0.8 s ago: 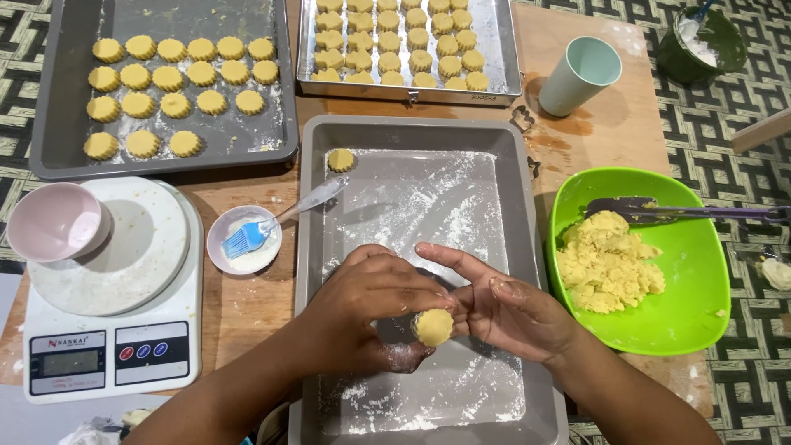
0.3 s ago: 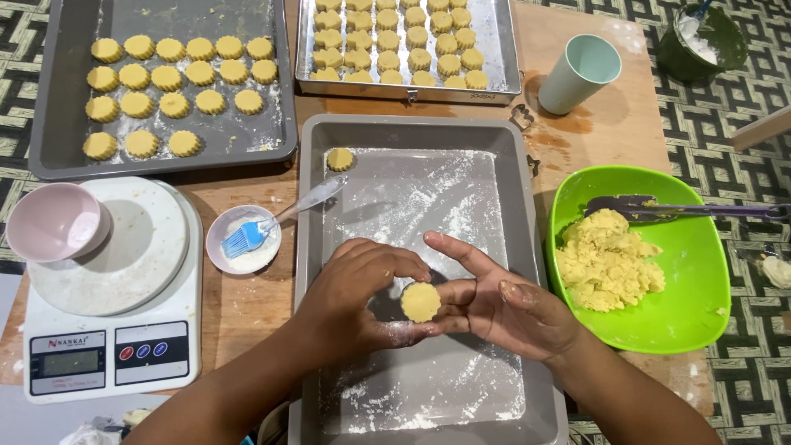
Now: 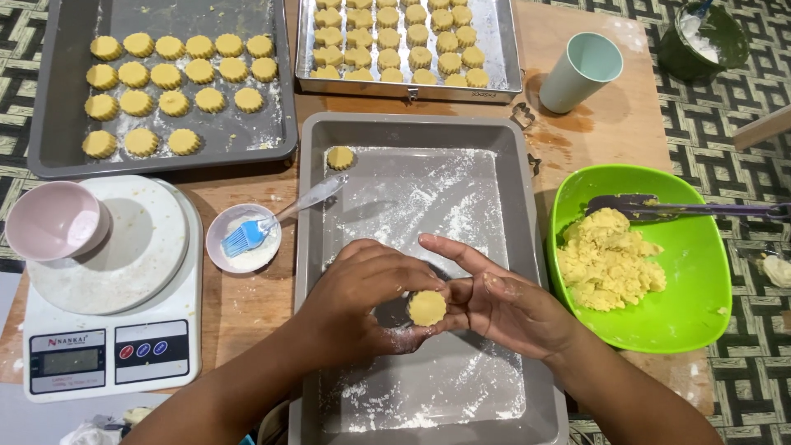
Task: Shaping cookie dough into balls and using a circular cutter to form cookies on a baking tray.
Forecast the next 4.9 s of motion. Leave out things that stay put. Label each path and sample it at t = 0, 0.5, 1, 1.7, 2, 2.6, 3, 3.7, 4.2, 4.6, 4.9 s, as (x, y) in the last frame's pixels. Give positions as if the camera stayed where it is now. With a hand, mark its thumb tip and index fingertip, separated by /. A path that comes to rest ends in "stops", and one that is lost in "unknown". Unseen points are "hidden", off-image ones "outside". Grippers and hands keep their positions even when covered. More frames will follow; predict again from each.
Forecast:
fluted yellow dough cookie: (428, 308) (430, 315) (430, 313) (430, 305) (432, 309) (429, 299) (432, 305) (436, 312) (436, 296) (436, 286) (450, 269)
round fluted metal cookie cutter: (423, 308) (426, 314) (424, 311) (425, 305) (427, 308) (425, 297) (427, 304) (430, 311) (360, 327) (303, 341) (328, 349)
left hand: (432, 332)/(439, 291) (436, 335)/(443, 296) (434, 350)/(442, 278) (428, 330)/(438, 282) (424, 331)/(439, 290) (427, 323)/(424, 274) (428, 328)/(437, 282) (426, 341)/(442, 289) (395, 293)/(429, 275) (320, 353)/(291, 316) (345, 376)/(322, 324)
right hand: (486, 282)/(424, 241) (477, 281)/(421, 244) (489, 286)/(423, 245) (486, 276)/(426, 238) (487, 279)/(425, 238) (494, 277)/(430, 235) (490, 279)/(426, 237) (483, 289)/(425, 245) (461, 270)/(414, 263) (434, 302)/(416, 269) (443, 280)/(422, 259)

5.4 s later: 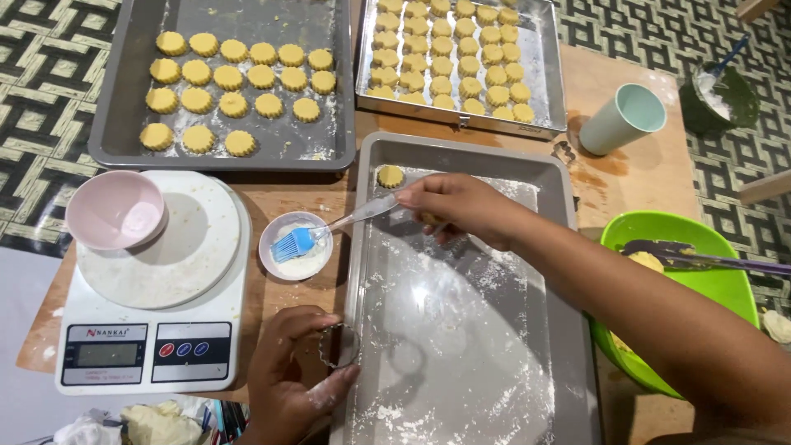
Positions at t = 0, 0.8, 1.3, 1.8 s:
fluted yellow dough cookie: (429, 218) (359, 132) (396, 164) (427, 190)
round fluted metal cookie cutter: (339, 345) (321, 343) stops
blue pastry brush with clear handle: (337, 224) (288, 207) stops
left hand: (356, 364)/(332, 321) (336, 362)/(314, 323) stops
right hand: (403, 199)/(397, 207) (345, 115)/(330, 116) (418, 189)/(401, 183) (439, 179)/(435, 163)

